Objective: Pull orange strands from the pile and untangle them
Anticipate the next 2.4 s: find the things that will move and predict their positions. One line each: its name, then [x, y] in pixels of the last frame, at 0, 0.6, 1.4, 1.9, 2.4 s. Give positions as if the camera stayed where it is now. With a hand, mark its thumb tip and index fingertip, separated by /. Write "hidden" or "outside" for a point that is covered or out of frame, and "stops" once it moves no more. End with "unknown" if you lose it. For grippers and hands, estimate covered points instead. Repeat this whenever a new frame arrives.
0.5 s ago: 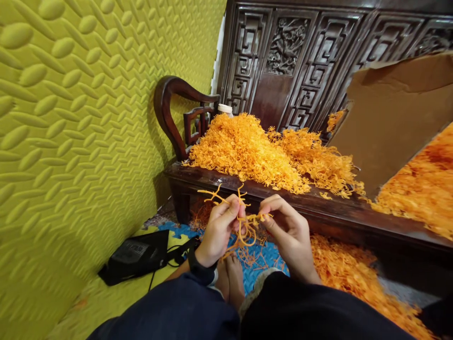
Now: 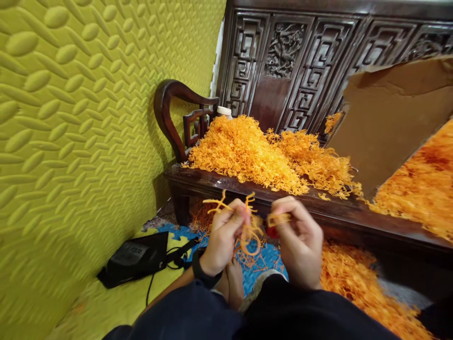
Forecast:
tangled orange strands: [243, 223] [224, 209] [258, 202] [243, 220] hidden
left hand: [235, 203]/[235, 222] [210, 191]/[222, 192] [237, 211]/[240, 198] [237, 219]/[236, 213] [215, 225]/[215, 231]
right hand: [285, 209]/[281, 209] [280, 172]/[288, 157] [294, 188]/[297, 188] [240, 230]/[241, 230] [257, 244]/[254, 235]

